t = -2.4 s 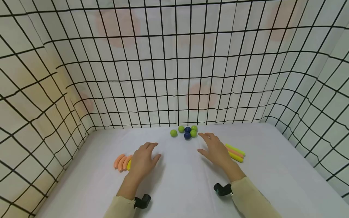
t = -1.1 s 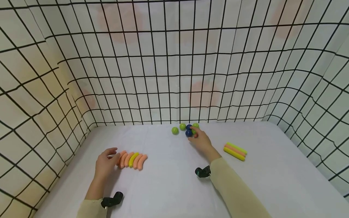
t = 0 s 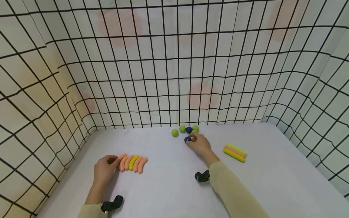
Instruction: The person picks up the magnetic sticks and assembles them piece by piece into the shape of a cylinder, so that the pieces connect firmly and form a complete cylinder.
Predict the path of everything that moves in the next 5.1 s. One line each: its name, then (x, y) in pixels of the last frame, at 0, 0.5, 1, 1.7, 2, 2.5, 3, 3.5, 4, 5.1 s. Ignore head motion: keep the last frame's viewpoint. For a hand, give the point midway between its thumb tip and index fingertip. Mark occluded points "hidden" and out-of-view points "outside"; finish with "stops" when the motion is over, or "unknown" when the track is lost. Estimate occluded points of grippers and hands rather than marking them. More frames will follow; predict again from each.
dark blue magnetic ball: (188, 140) (189, 144) (195, 148) (200, 149) (200, 149) (199, 150) (196, 152) (195, 152) (195, 152) (189, 158)
curved pink magnetic stick: (119, 159) (119, 159) (120, 150) (156, 141) (169, 142) (182, 149) (184, 151) (185, 152) stops
left hand: (121, 159) (120, 159) (122, 151) (158, 141) (170, 142) (183, 148) (184, 151) (185, 151) (185, 151) (188, 148)
right hand: (190, 139) (192, 144) (197, 147) (202, 147) (202, 148) (200, 149) (197, 151) (197, 152) (197, 151) (192, 153)

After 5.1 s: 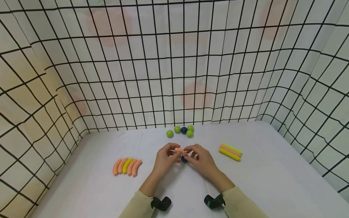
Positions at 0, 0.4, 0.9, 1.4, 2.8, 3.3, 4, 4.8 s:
curved pink magnetic stick: (181, 151) (185, 150) (194, 147) (197, 148) stops
left hand: (183, 149) (183, 148) (178, 147) (176, 149) (134, 145) (121, 152) (120, 160) (121, 161)
right hand: (187, 154) (189, 152) (195, 148) stops

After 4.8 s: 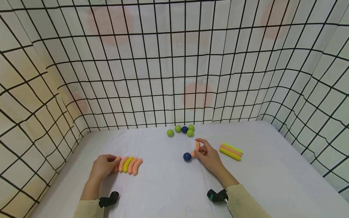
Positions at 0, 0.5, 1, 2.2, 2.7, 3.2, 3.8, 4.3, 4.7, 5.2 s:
curved pink magnetic stick: (116, 164) (116, 162) (114, 156) (136, 150) (153, 149) (165, 151) (172, 154) (173, 155) (174, 155) (176, 157)
left hand: (121, 160) (121, 157) (118, 150) (137, 144) (154, 143) (165, 146) (172, 148) (173, 149) (174, 149) (175, 151)

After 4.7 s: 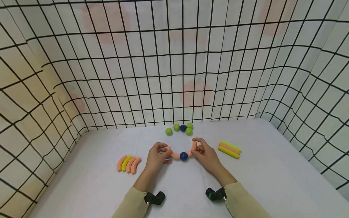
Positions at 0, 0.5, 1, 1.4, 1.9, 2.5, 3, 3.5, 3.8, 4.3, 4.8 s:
dark blue magnetic ball: (184, 156) (186, 157) (190, 158) (189, 157) (190, 157) (193, 157) stops
curved pink magnetic stick: (172, 154) (174, 155) (178, 158) (178, 158) (179, 159) (183, 163) (184, 164) stops
left hand: (172, 148) (174, 150) (178, 152) (178, 153) (177, 153) (175, 152) (172, 145) (172, 136) (171, 132) (173, 131) (174, 134)

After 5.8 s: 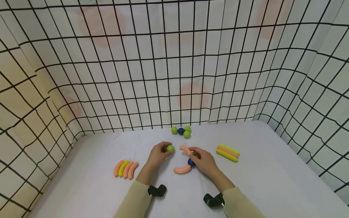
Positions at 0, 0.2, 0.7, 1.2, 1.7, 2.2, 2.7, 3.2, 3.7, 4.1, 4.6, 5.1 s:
left hand: (174, 148) (176, 149) (176, 149) (177, 149) (177, 150) (177, 151) (176, 151) (176, 148) (172, 140) (173, 134) (176, 130) (177, 129)
right hand: (190, 151) (191, 152) (190, 152) (190, 152) (189, 151) (191, 159) stops

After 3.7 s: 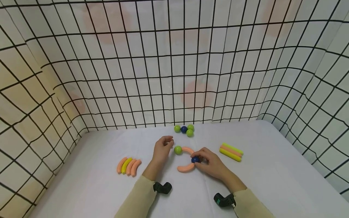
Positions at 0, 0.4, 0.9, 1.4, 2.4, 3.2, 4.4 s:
green magnetic ball: (177, 129) (177, 129) (177, 129) (178, 129) (176, 134) (171, 145) (173, 161)
left hand: (176, 139) (177, 132) (179, 129) (180, 128) (180, 133) (175, 143) (178, 159)

